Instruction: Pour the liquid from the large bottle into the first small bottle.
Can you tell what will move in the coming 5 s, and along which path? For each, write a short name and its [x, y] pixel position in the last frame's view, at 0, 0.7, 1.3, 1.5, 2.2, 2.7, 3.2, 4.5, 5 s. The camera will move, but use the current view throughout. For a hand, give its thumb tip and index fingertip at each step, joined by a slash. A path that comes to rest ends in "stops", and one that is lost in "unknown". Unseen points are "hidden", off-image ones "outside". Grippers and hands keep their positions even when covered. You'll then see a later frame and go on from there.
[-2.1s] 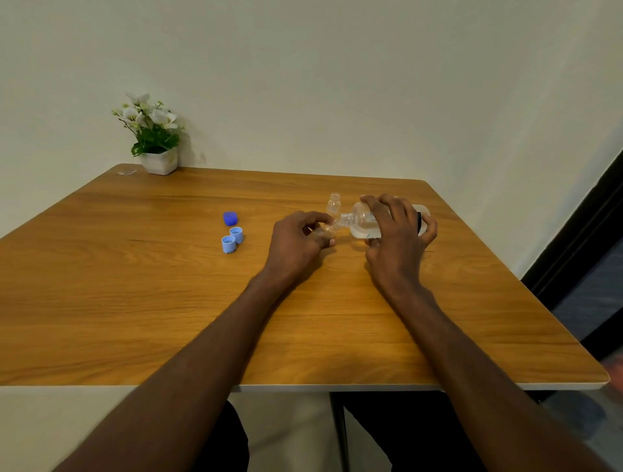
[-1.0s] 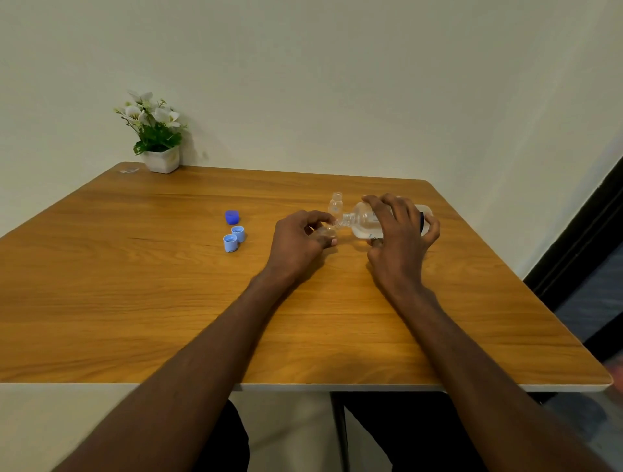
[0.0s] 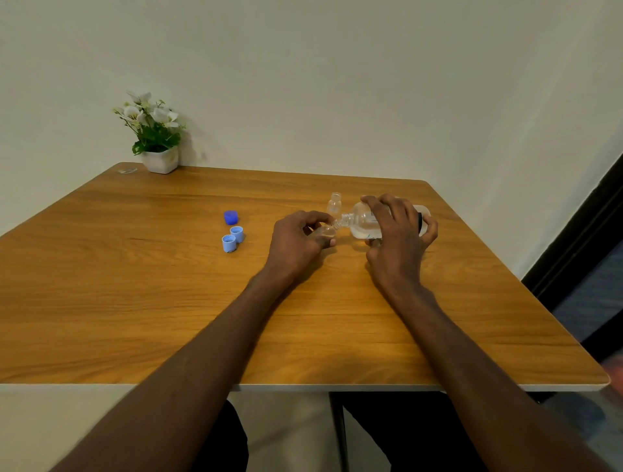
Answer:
large clear bottle with blue label: [386, 221] [386, 222] [386, 220] [386, 221] [379, 220] [376, 214] [376, 218] [371, 217] [377, 220]
left hand: [334, 238]/[331, 217] [334, 240]/[331, 218] [334, 241]/[332, 219] [335, 241]/[332, 219] [336, 236]/[332, 216] [336, 235]/[328, 214] [336, 232]/[327, 212] [331, 229]/[326, 204] [334, 234]/[330, 209]
right hand: [372, 245]/[369, 198] [372, 245]/[369, 198] [374, 245]/[369, 197] [374, 244]/[369, 197] [365, 242]/[372, 195] [350, 221]/[389, 189] [359, 212]/[395, 185] [355, 234]/[380, 190] [370, 241]/[372, 193]

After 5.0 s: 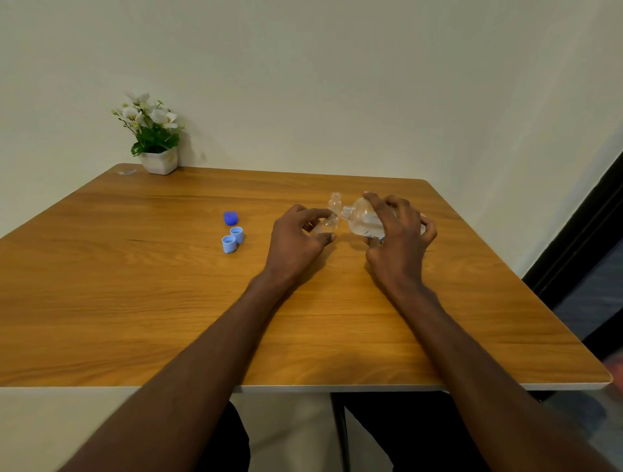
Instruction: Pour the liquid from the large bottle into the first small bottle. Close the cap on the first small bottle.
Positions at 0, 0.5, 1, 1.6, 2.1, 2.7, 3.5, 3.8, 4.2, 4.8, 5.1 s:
small clear bottle: [324, 227] [324, 229] [324, 229] [323, 229] [323, 229] [324, 229] [327, 232] [326, 231] [315, 225] [208, 204] [202, 206]
left hand: [334, 234]/[330, 209] [335, 236]/[331, 210] [336, 238]/[331, 212] [336, 239]/[331, 213] [336, 239]/[331, 212] [335, 236]/[330, 212] [337, 233]/[327, 211] [336, 233]/[326, 212] [326, 226]/[314, 203] [216, 204]/[204, 185] [211, 204]/[199, 188]
right hand: [370, 240]/[372, 192] [376, 242]/[370, 192] [376, 242]/[369, 192] [376, 242]/[369, 193] [377, 241]/[369, 192] [374, 242]/[370, 192] [361, 215]/[404, 186] [354, 217]/[400, 186] [382, 207]/[391, 195] [251, 218]/[233, 204] [242, 226]/[228, 213]

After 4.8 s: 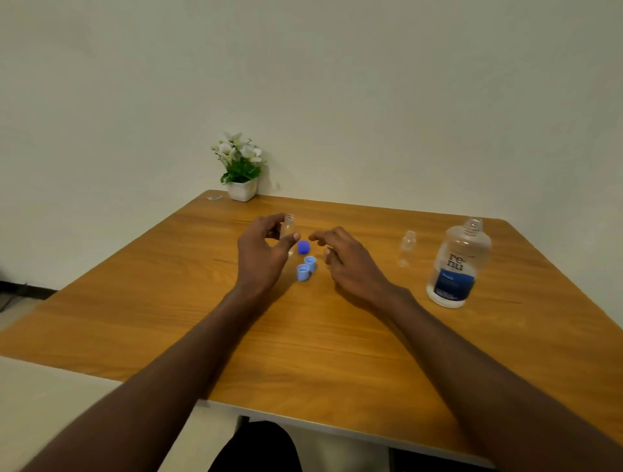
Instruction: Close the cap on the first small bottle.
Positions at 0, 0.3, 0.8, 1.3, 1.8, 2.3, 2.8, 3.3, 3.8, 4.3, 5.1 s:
small clear bottle: [288, 233] [282, 234] [296, 233] [346, 232] [348, 235] stops
light blue cap: [311, 263] [311, 263] [343, 227] [370, 205] [355, 214] [359, 215] stops
left hand: [296, 233]/[287, 215] [291, 233]/[281, 218] [303, 230]/[294, 214] [352, 232]/[348, 212] stops
right hand: [326, 249]/[309, 234] [315, 256]/[303, 242] [339, 231]/[339, 213] [371, 207]/[370, 191] [357, 216]/[357, 200] [356, 217]/[359, 205] [358, 217]/[362, 207] [358, 217]/[362, 205] [357, 219]/[361, 204] [358, 218]/[368, 196] [357, 220]/[363, 200]

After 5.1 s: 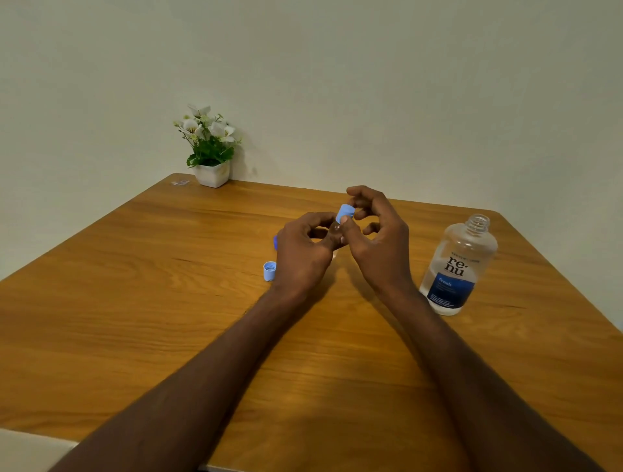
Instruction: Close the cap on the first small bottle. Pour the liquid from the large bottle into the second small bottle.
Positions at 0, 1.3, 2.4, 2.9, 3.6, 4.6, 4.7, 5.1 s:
large clear bottle with blue label: [458, 267] [458, 267] [458, 267] [458, 267] [458, 267] [452, 257] [450, 246] [446, 242]
small clear bottle: [336, 236] [340, 239] [337, 238] [335, 250] [335, 246] [331, 251] stops
light blue cap: [345, 213] [349, 217] [345, 214] [337, 227] stops
left hand: [340, 228]/[337, 209] [341, 230]/[342, 215] [337, 228]/[337, 213] [329, 240]/[339, 237] [337, 242]/[325, 211] [414, 250]/[398, 223] [407, 248]/[403, 231] [406, 245]/[408, 229]
right hand: [344, 216]/[352, 191] [340, 215]/[360, 183] [339, 214]/[342, 198] [334, 226]/[338, 215] [346, 211]/[345, 196] [428, 242]/[458, 211] [431, 234]/[458, 204] [431, 234]/[459, 205]

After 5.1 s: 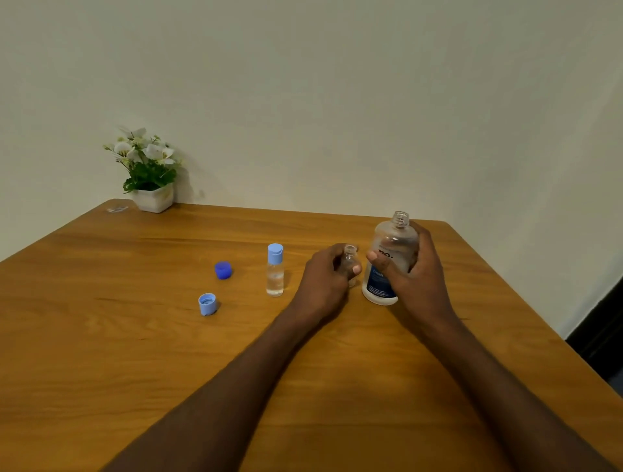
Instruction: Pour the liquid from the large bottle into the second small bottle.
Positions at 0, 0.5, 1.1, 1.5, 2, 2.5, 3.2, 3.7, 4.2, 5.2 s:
large clear bottle with blue label: [390, 260] [410, 251] [404, 256] [406, 257] [412, 256] [414, 256] [420, 256] stops
left hand: [354, 265]/[356, 248] [361, 263]/[354, 240] [368, 264]/[361, 239] stops
right hand: [373, 254]/[400, 222] [382, 260]/[415, 216] [388, 273]/[399, 225] [392, 278]/[393, 226] [399, 281]/[391, 228] [401, 283]/[390, 228] stops

